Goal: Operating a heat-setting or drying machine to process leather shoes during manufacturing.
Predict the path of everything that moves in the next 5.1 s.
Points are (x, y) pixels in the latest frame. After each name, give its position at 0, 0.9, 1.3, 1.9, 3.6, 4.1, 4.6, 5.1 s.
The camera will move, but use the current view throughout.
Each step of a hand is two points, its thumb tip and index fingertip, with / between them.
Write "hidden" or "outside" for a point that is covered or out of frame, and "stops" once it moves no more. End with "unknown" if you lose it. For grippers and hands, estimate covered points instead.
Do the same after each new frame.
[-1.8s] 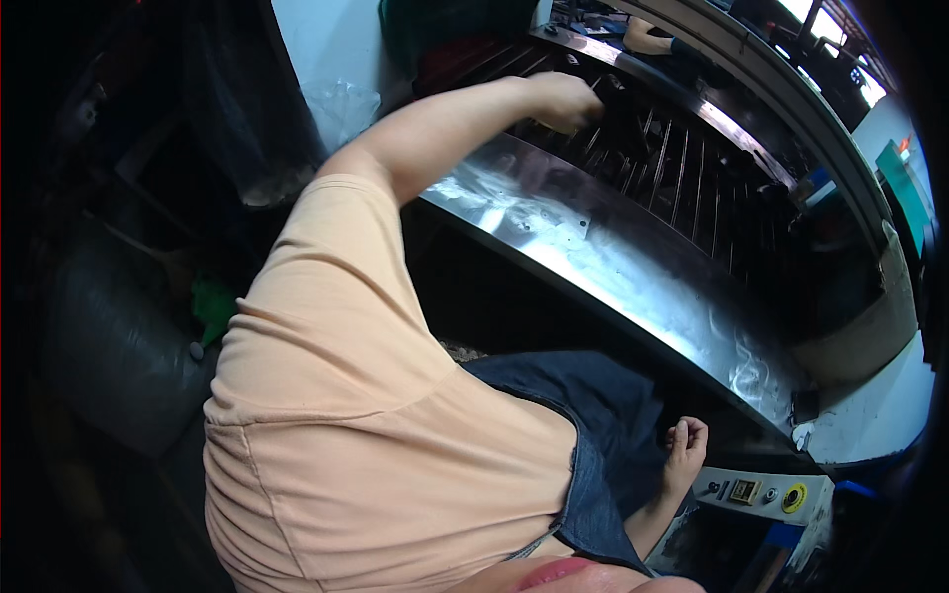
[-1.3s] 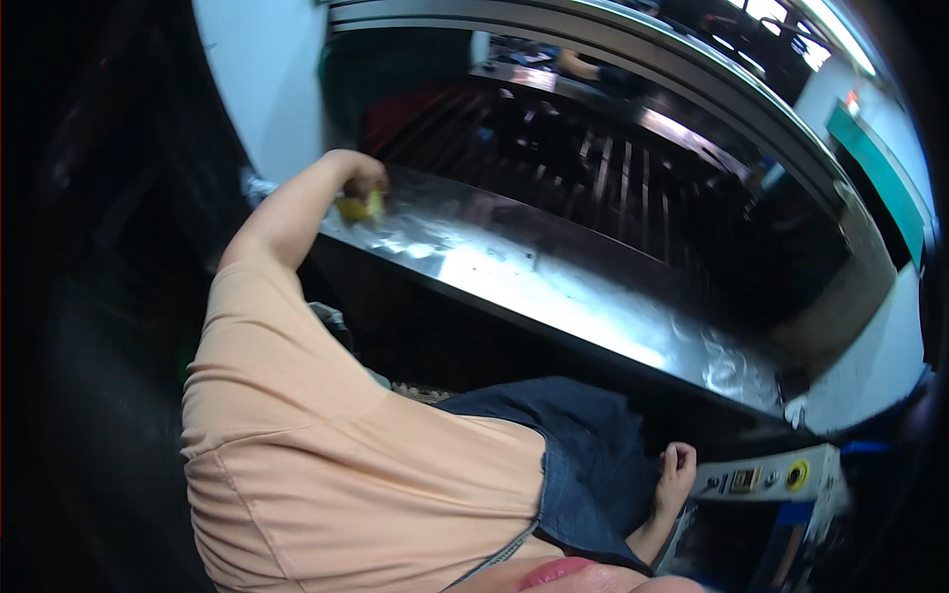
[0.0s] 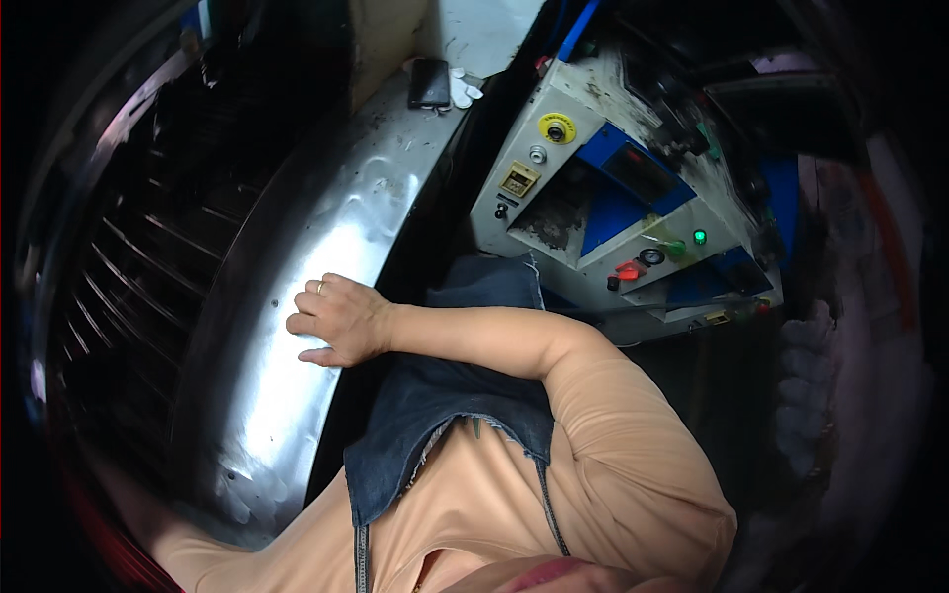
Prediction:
black leather shoe on green last: hidden (681, 95) (654, 83) (681, 51) hidden hidden hidden hidden
black leather shoe on green last: hidden hidden hidden hidden (751, 173) (785, 160) (674, 145) (145, 321)
right hand: (308, 360)/(301, 330) (695, 59)/(706, 48) (652, 68)/(666, 74) (751, 130)/(714, 92) (755, 169)/(774, 163) (795, 169)/(798, 167) (721, 213)/(680, 163) (254, 249)/(254, 223)

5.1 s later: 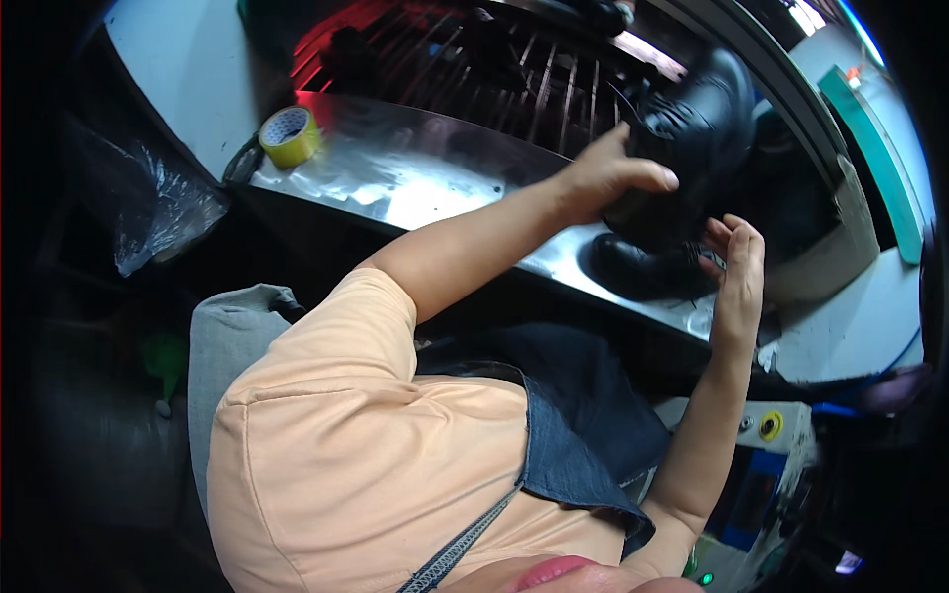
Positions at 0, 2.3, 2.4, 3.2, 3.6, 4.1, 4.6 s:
black leather shoe on green last: (647, 268) (641, 280) (642, 282) (677, 366) (822, 502) (805, 491) (808, 493)
left hand: (666, 185)/(671, 150) (484, 58)/(486, 31) (507, 78)/(509, 53) (767, 284)/(757, 283) (712, 333)/(706, 319) (700, 328)/(703, 321) (703, 332)/(706, 323)
right hand: (739, 235)/(726, 226) (698, 292)/(719, 290) (699, 303)/(718, 301) (692, 446)/(663, 382) (801, 548)/(809, 529) (811, 484)/(820, 498) (817, 478)/(832, 489)

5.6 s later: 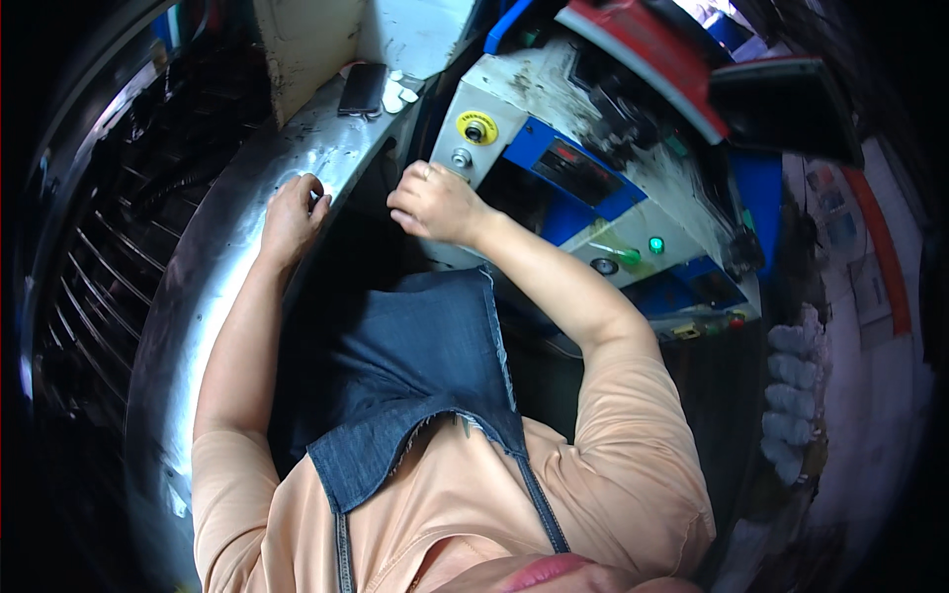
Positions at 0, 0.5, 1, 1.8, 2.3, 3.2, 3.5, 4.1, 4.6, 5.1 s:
black leather shoe on green last: hidden hidden hidden (73, 408) (405, 374) (736, 150) (706, 151) (708, 167) stops
left hand: (325, 199)/(316, 196) (284, 180)/(289, 188) (60, 411)/(58, 436) (60, 441)/(61, 420) (351, 442)/(432, 364) (280, 223)/(269, 203) (274, 227)/(264, 208) (261, 224)/(252, 205) (264, 218)/(255, 200) (273, 220)/(264, 203)
right hand: (400, 218)/(404, 207) (466, 307)/(458, 301) (433, 307)/(428, 298) (420, 304)/(414, 292) (507, 309)/(423, 309) (738, 161)/(752, 147) (705, 175)/(716, 151) (776, 194)/(788, 182) (727, 333)/(724, 329) (715, 348)/(715, 342)

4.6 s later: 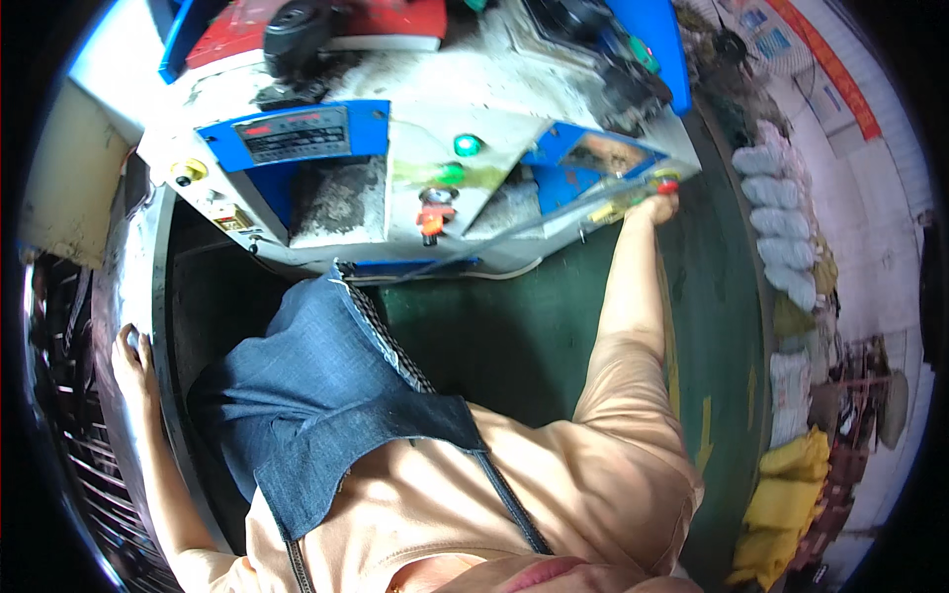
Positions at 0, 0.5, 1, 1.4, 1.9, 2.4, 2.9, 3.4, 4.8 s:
black leather shoe on green last: hidden hidden hidden hidden hidden hidden hidden (100, 427) (133, 358)
left hand: (138, 337)/(127, 325) (142, 336)/(130, 327) (145, 339)/(131, 334) (159, 315)/(145, 316) (139, 311)/(143, 309) unknown
right hand: (672, 196)/(668, 191) (663, 218)/(662, 209) (508, 285)/(501, 287) (383, 249)/(375, 260) (268, 326)/(273, 322) (269, 319)/(275, 313) (268, 326)/(275, 320) (266, 338)/(272, 329) (290, 307)/(293, 300)

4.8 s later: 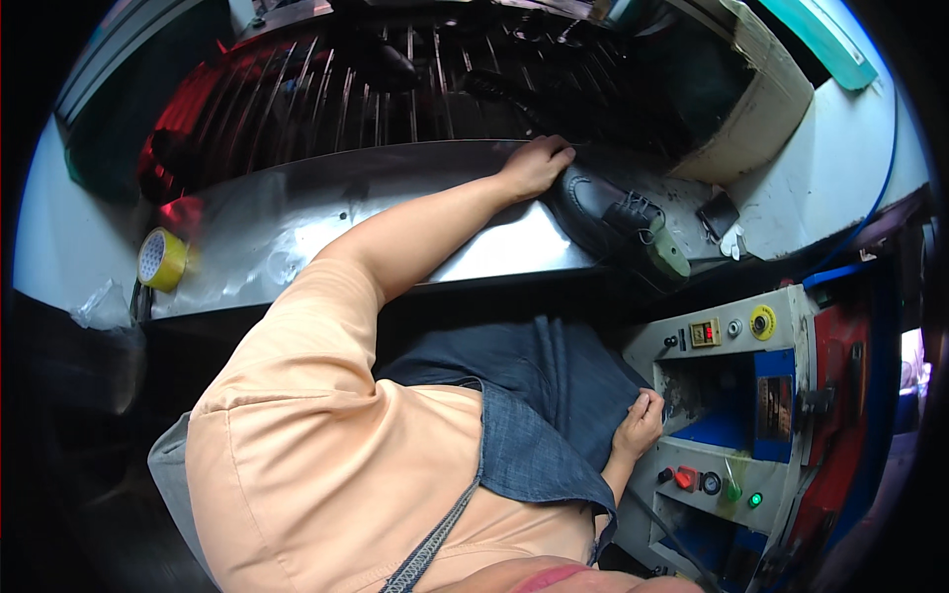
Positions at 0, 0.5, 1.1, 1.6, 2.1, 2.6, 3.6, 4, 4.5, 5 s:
black leather shoe on green last: hidden hidden hidden (828, 361) (866, 394) (794, 304) hidden hidden hidden hidden
black leather shoe on green last: (615, 222) (616, 230) (586, 220) (573, 227) (571, 220) (645, 241) (627, 233) (586, 249) (622, 269) (863, 396)
left hand: (572, 152)/(568, 149) (548, 167)/(564, 155) (543, 141)/(541, 139) (538, 143)/(534, 143) (534, 136)/(531, 136) (742, 366)/(764, 302) (221, 117)/(189, 133) (488, 128)/(490, 111) (620, 192)/(614, 201) (619, 237)/(619, 229)
right hand: (647, 395)/(644, 392) (642, 399)/(641, 395) (788, 445)/(784, 432) (837, 346)/(843, 366) (864, 439)/(858, 426) (795, 420)/(788, 358) (686, 273)/(663, 259) (622, 292)/(575, 268) (663, 322)/(614, 284) (859, 448)/(858, 423)

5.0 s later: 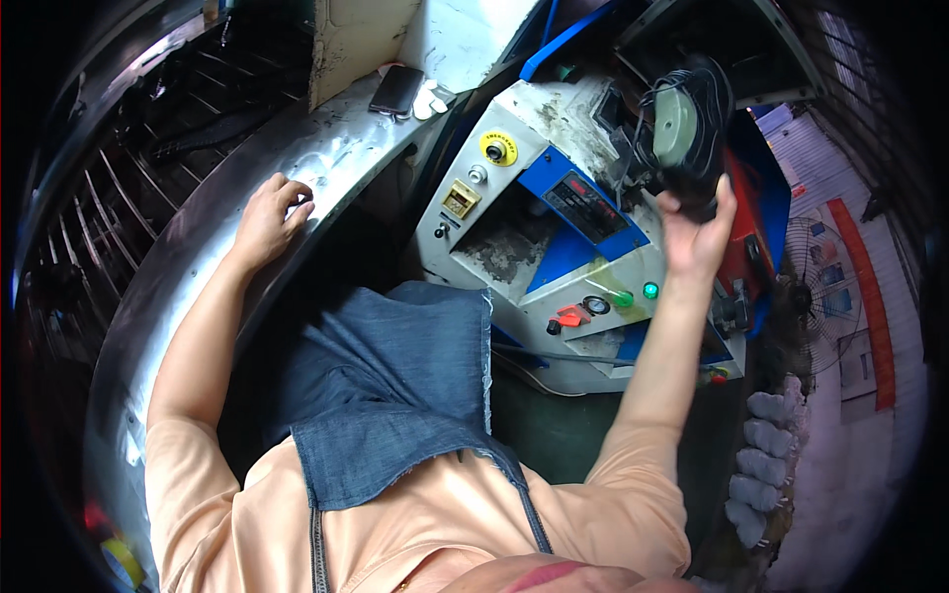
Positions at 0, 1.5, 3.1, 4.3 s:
black leather shoe on green last: hidden hidden (721, 227) (225, 236)
black leather shoe on green last: (687, 133) (629, 123) hidden hidden
left hand: (306, 205)/(304, 196) (305, 205)/(301, 199) (291, 204)/(285, 200) (198, 252)/(222, 224)
right hand: (728, 180)/(705, 157) (423, 182)/(431, 173) (719, 234)/(739, 228) (444, 284)/(451, 254)

